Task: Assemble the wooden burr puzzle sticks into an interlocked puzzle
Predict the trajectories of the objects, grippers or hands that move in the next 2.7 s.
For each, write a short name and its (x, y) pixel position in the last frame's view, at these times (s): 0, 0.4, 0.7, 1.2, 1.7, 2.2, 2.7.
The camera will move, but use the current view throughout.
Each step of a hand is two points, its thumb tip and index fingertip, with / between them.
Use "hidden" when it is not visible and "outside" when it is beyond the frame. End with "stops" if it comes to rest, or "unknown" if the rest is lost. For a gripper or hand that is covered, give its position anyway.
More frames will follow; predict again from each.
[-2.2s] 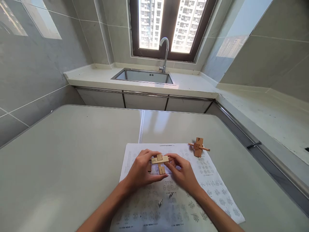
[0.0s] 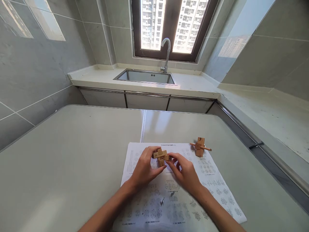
light wooden cross burr puzzle: (161, 157) (163, 160) (163, 161) (164, 163) (164, 161) (167, 156) (186, 144)
left hand: (164, 165)/(162, 150) (165, 169)/(164, 153) (166, 170)/(166, 154) (168, 171)/(167, 157) (171, 174)/(167, 153) (168, 168)/(165, 145) (162, 157)/(161, 152)
right hand: (169, 162)/(167, 157) (170, 164)/(166, 159) (170, 165)/(166, 161) (169, 168)/(165, 164) (171, 160)/(169, 160) (173, 154)/(175, 168) (187, 145)/(186, 148)

